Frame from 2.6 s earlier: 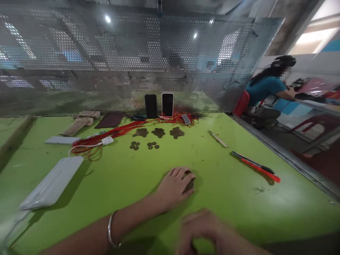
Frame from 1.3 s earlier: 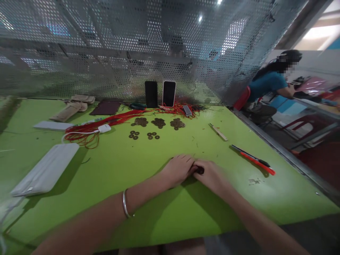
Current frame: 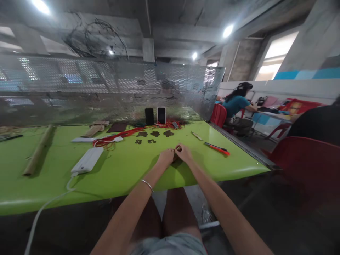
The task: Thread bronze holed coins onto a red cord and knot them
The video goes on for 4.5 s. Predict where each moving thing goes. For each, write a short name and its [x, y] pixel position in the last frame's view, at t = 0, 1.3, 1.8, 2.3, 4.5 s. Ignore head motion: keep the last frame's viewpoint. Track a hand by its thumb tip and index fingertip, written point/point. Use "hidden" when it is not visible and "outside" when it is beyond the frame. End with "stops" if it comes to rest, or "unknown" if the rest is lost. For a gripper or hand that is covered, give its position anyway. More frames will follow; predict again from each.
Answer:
left hand: [175, 158]/[174, 154] [174, 165]/[173, 162] [171, 165]/[173, 162] [171, 165]/[171, 164] [178, 148]/[177, 146]

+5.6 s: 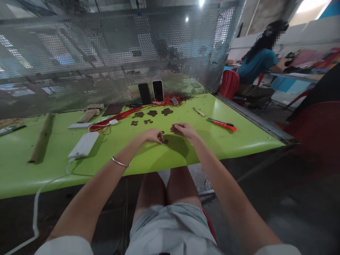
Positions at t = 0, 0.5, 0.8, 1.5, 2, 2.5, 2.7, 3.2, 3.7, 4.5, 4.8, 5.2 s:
bronze holed coin: hidden hidden hidden hidden hidden hidden hidden hidden [171, 123] [162, 132] [162, 131] [164, 133]
left hand: [161, 145]/[162, 142] [162, 145]/[162, 140] [163, 145]/[165, 140] [165, 144]/[166, 142] [167, 143]/[166, 141] [165, 143]/[167, 141] [168, 143]/[166, 141] [167, 143]/[167, 140] [178, 127]/[176, 124] [160, 132]/[160, 129] [163, 133]/[162, 132] [165, 137]/[165, 135]

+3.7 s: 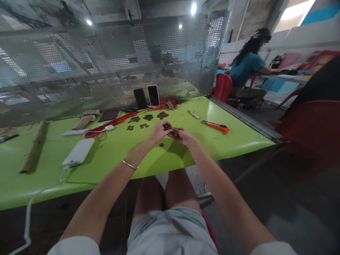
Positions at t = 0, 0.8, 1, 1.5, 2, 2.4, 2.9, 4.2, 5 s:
handful of bronze holed coins: [171, 133] [174, 131] [173, 132] [172, 131] [173, 131] [172, 132] [169, 133] [161, 127] [161, 123]
bronze holed coin: [161, 145] [161, 145] [161, 145] [161, 145] [161, 145] [161, 143] [162, 129] hidden hidden
bronze holed coin: [166, 127] [158, 136] [158, 135] [160, 137] hidden hidden hidden hidden hidden
left hand: [173, 130]/[172, 128] [156, 136]/[156, 133] [160, 137]/[158, 136] [162, 140]/[161, 139] [161, 147]/[162, 144] [162, 146]/[162, 143] [168, 131]/[166, 129] [164, 125]/[164, 120] [163, 125]/[162, 119]

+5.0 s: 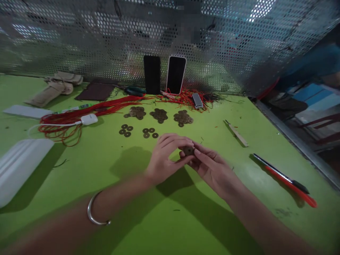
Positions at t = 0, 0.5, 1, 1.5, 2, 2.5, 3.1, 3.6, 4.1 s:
handful of bronze holed coins: [190, 152] [199, 154] [200, 150] [199, 147] [202, 144] [205, 147] [206, 147] [206, 145] hidden
bronze holed coin: hidden [195, 152] [191, 144] [179, 119] hidden hidden hidden hidden hidden
bronze holed coin: hidden hidden hidden hidden hidden [197, 143] [203, 146] [198, 139] [186, 119]
left hand: [194, 157]/[195, 147] [193, 161]/[200, 149] [191, 150]/[190, 140] [179, 126]/[178, 118] [203, 151]/[201, 141] [203, 151]/[196, 141] [200, 153]/[204, 141] [199, 143]/[197, 134] [188, 125]/[187, 119]
right hand: [195, 152]/[189, 141] [200, 149]/[195, 139] [200, 147]/[195, 138] [199, 145]/[195, 141] [203, 142]/[199, 140] [201, 145]/[195, 140] [203, 145]/[197, 140] [204, 141]/[197, 139] [203, 136]/[198, 138]

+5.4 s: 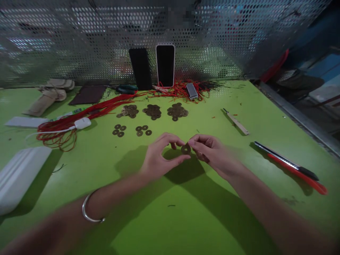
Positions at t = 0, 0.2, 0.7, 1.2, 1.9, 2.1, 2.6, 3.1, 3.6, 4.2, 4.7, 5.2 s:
handful of bronze holed coins: hidden hidden hidden [192, 146] [189, 143] [188, 143] [187, 147] [187, 145] [185, 142] [185, 147] [190, 149] [191, 146]
bronze holed coin: [186, 149] [182, 148] [184, 147] [179, 108] hidden hidden hidden hidden hidden hidden hidden hidden
bronze holed coin: hidden hidden hidden hidden hidden hidden hidden [180, 141] [161, 109] hidden hidden hidden
bronze holed coin: hidden hidden hidden hidden hidden hidden hidden hidden hidden [181, 144] [130, 109] hidden
left hand: [189, 157]/[183, 146] [187, 154]/[180, 145] [187, 155]/[185, 144] [183, 111]/[179, 107] [186, 144]/[188, 136] [186, 146]/[188, 137] [188, 145]/[185, 146] [184, 138]/[181, 142] [162, 109]/[161, 112] [180, 149]/[183, 139] [134, 110]/[133, 109] [181, 149]/[179, 131]
right hand: [186, 143]/[187, 148] [185, 147]/[186, 151] [187, 147]/[188, 149] [194, 144]/[190, 136] [192, 145]/[187, 131] [190, 146]/[185, 131] [187, 149]/[182, 135] [184, 147]/[178, 145] [183, 144]/[180, 149] [183, 145]/[178, 151] [195, 137]/[183, 133] [204, 129]/[185, 125]

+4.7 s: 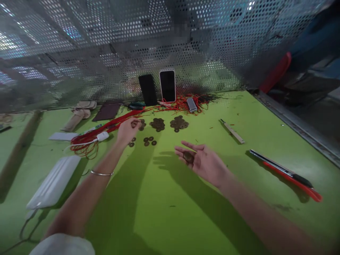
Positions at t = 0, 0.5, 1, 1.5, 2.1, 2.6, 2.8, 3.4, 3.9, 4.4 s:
handful of bronze holed coins: [188, 157] [188, 154] [188, 161] [184, 155] [185, 156] [185, 156] [183, 155] [182, 154] stops
bronze holed coin: hidden hidden hidden [180, 150] [180, 150] [182, 149] [182, 148] [180, 148] [139, 125] hidden
left hand: [142, 124]/[142, 123] [180, 157]/[179, 141] [188, 166]/[190, 159] [183, 154]/[179, 149] [181, 153]/[180, 146] [182, 155]/[182, 149] [180, 152]/[182, 143] [180, 151]/[180, 143] [138, 124]/[139, 123] [173, 144]/[174, 143]
right hand: [192, 147]/[182, 143] [198, 140]/[183, 137] [195, 145]/[182, 142] [184, 155]/[181, 151] [185, 154]/[182, 151] [184, 155]/[184, 153] [183, 156]/[183, 154] [182, 158]/[182, 157] stops

